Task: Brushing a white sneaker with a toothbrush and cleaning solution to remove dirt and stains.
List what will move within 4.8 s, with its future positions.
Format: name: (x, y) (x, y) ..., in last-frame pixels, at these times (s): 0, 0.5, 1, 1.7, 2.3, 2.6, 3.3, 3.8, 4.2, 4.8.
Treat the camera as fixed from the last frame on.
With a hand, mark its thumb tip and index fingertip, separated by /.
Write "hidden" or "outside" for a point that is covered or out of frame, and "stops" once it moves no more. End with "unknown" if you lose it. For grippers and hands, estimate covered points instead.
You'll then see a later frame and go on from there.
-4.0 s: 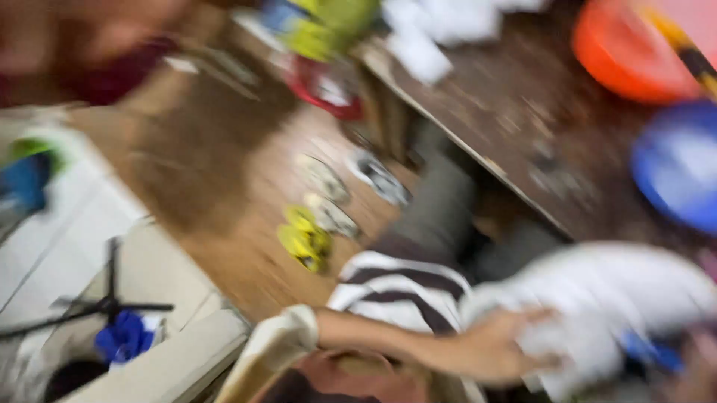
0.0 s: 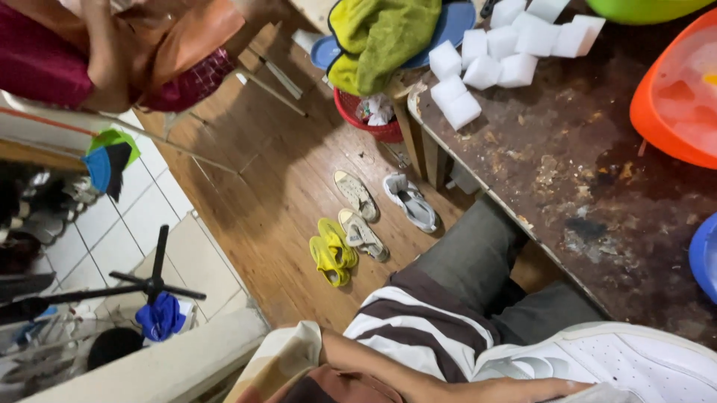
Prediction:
white sneaker: hidden outside (661, 382) (654, 390) (657, 389) (654, 394) (655, 387) (656, 388) (656, 386) (649, 391)

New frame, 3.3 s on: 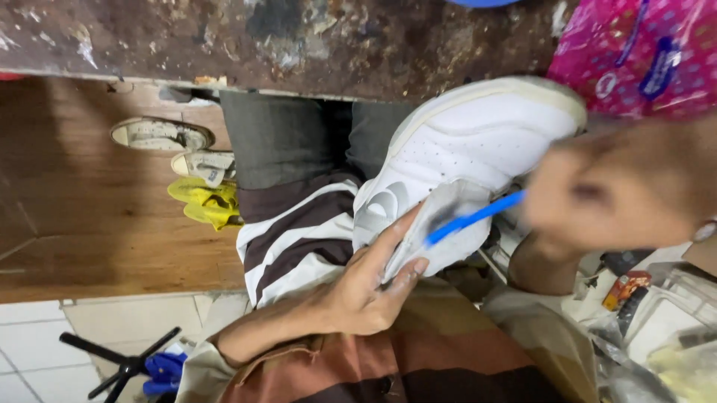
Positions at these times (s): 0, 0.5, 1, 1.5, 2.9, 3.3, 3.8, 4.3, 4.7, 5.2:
white sneaker: (454, 170) (453, 175) (449, 179) (451, 179) (459, 174) (459, 174) (456, 175) (459, 171) (430, 188) (423, 189)
blue toothbrush: (493, 209) (509, 209) (545, 213) (539, 201) (534, 196) (534, 188) (525, 185) (522, 183) (657, 130) outside
left hand: (420, 265)/(426, 205) (418, 267)/(418, 210) (459, 240)/(470, 196) (466, 242)/(459, 221) (471, 243)/(460, 213) (466, 245)/(462, 213) (457, 249)/(448, 207) (457, 247)/(441, 205) (431, 263)/(423, 224) (424, 260)/(423, 216)
right hand: (588, 145)/(583, 208) (562, 154)/(578, 203) (574, 219)/(576, 210) (606, 182)/(608, 219) (625, 174)/(625, 210) (601, 181)/(610, 219) (561, 191)/(581, 175) (588, 170)/(590, 204) outside outside

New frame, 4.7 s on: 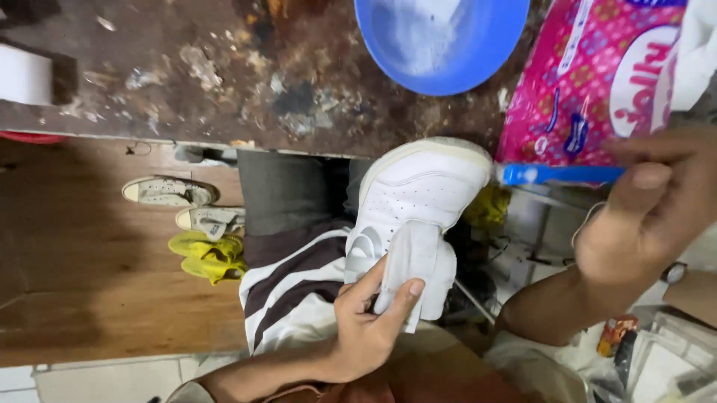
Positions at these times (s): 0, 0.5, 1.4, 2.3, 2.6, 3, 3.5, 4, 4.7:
white sneaker: (414, 224) (408, 224) (409, 221) (408, 210) (412, 207) (417, 207) (419, 204) (415, 209) (418, 212)
blue toothbrush: (566, 175) (468, 36) (527, 163) (463, 233) (460, 224) (487, 221) (484, 218) (445, 242) (433, 241)
left hand: (418, 286)/(410, 254) (412, 282)/(409, 247) (411, 280)/(405, 241) (411, 273)/(399, 237) (413, 274)/(401, 240) (417, 274)/(400, 237) (418, 273)/(399, 235) (414, 276)/(402, 241) (413, 277)/(399, 242)
right hand: (622, 172)/(617, 160) (473, 5)/(525, 18) (577, 104)/(589, 133) (541, 208)/(528, 236) (519, 188)/(525, 221) (502, 255)/(528, 213) (555, 191)/(557, 236) (506, 205)/(517, 234) (480, 228)/(502, 214)

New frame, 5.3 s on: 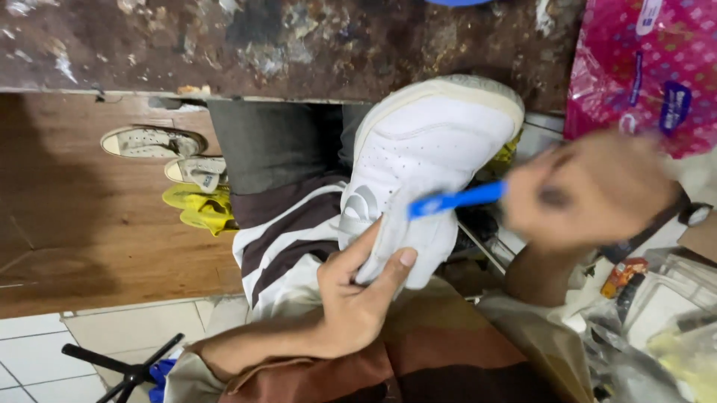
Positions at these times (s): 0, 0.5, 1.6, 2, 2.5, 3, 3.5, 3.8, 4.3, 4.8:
white sneaker: (421, 174) (420, 178) (415, 183) (408, 183) (417, 180) (415, 177) (408, 187) (406, 191) (405, 189) (395, 179)
blue toothbrush: (476, 196) (438, 230) (456, 219) (504, 188) (497, 189) (469, 204) (459, 208) (451, 222) (458, 215) (445, 200)
left hand: (409, 255)/(394, 208) (407, 253)/(404, 236) (378, 253)/(385, 196) (385, 254)/(385, 206) (389, 263)/(396, 205) (388, 264)/(394, 204) (386, 270)/(396, 217) (401, 272)/(406, 225) (411, 268)/(418, 220) (403, 261)/(409, 223)
right hand: (545, 161)/(557, 177) (506, 179)/(518, 207) (540, 176)/(553, 212) (597, 143)/(590, 182) (578, 145)/(578, 187) (515, 173)/(531, 214) (526, 197)/(550, 191) (524, 168)/(532, 200) (528, 175)/(533, 222) (535, 145)/(555, 207)

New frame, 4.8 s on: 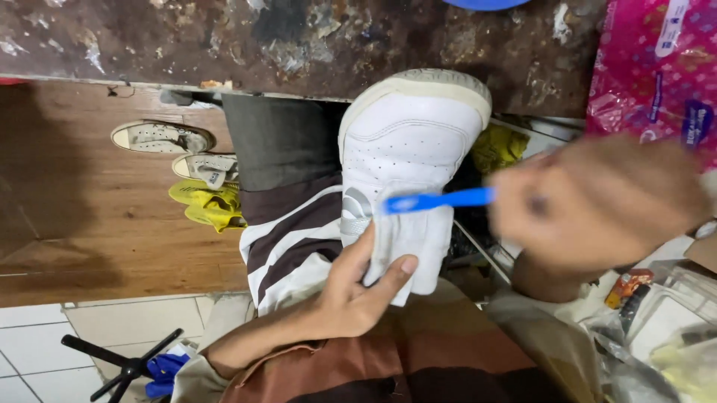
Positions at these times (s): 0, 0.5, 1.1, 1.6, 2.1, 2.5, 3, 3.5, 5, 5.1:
white sneaker: (408, 177) (398, 189) (402, 189) (376, 181) (377, 185) (375, 183) (371, 180) (372, 176) (382, 176) (383, 171)
blue toothbrush: (457, 199) (484, 182) (408, 215) (425, 221) (421, 236) (501, 199) (488, 201) (470, 209) (426, 248) (429, 251)
left hand: (412, 259)/(419, 221) (389, 271)/(397, 216) (407, 268)/(406, 247) (362, 267)/(370, 213) (367, 299)/(363, 210) (364, 291)/(369, 231) (361, 288)/(355, 229) (353, 286)/(363, 238) (365, 263)/(379, 240) (363, 263)/(377, 239)
right hand: (551, 149)/(569, 211) (524, 173)/(541, 202) (513, 183)/(509, 220) (520, 174)/(518, 209) (504, 183)/(506, 225) (587, 153)/(574, 193) (531, 154)/(533, 201) (501, 157)/(507, 190) (511, 212)/(483, 239) (508, 223)/(481, 246)

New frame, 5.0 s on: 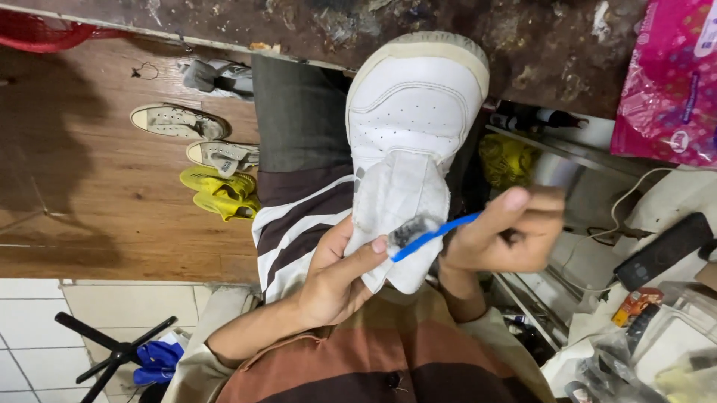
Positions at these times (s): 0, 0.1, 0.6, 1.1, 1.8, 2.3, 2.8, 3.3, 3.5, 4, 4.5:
white sneaker: (409, 154) (411, 150) (412, 155) (412, 155) (408, 150) (409, 155) (405, 158) (410, 154) (413, 150) (427, 154) (419, 150)
blue toothbrush: (448, 227) (451, 229) (477, 234) (465, 182) (502, 197) (449, 244) (474, 186) (463, 172) (473, 170) (459, 187) (495, 179)
left hand: (386, 238)/(401, 218) (384, 239)/(399, 217) (385, 237)/(401, 216) (384, 239)/(400, 219) (377, 241)/(394, 220) (379, 242)/(398, 214) (380, 248)/(395, 204) (408, 212)/(393, 180) (407, 206)/(394, 175) (408, 214)/(406, 178) (400, 217)/(396, 174)
right hand: (537, 192)/(505, 222) (535, 201)/(503, 228) (536, 147)/(511, 199) (511, 138)/(498, 187) (554, 147)/(549, 185) (524, 178)/(544, 215) (541, 128)/(547, 173) (538, 109)/(539, 143) (571, 104)/(566, 146) (538, 102)/(539, 153) (550, 140)/(578, 173)

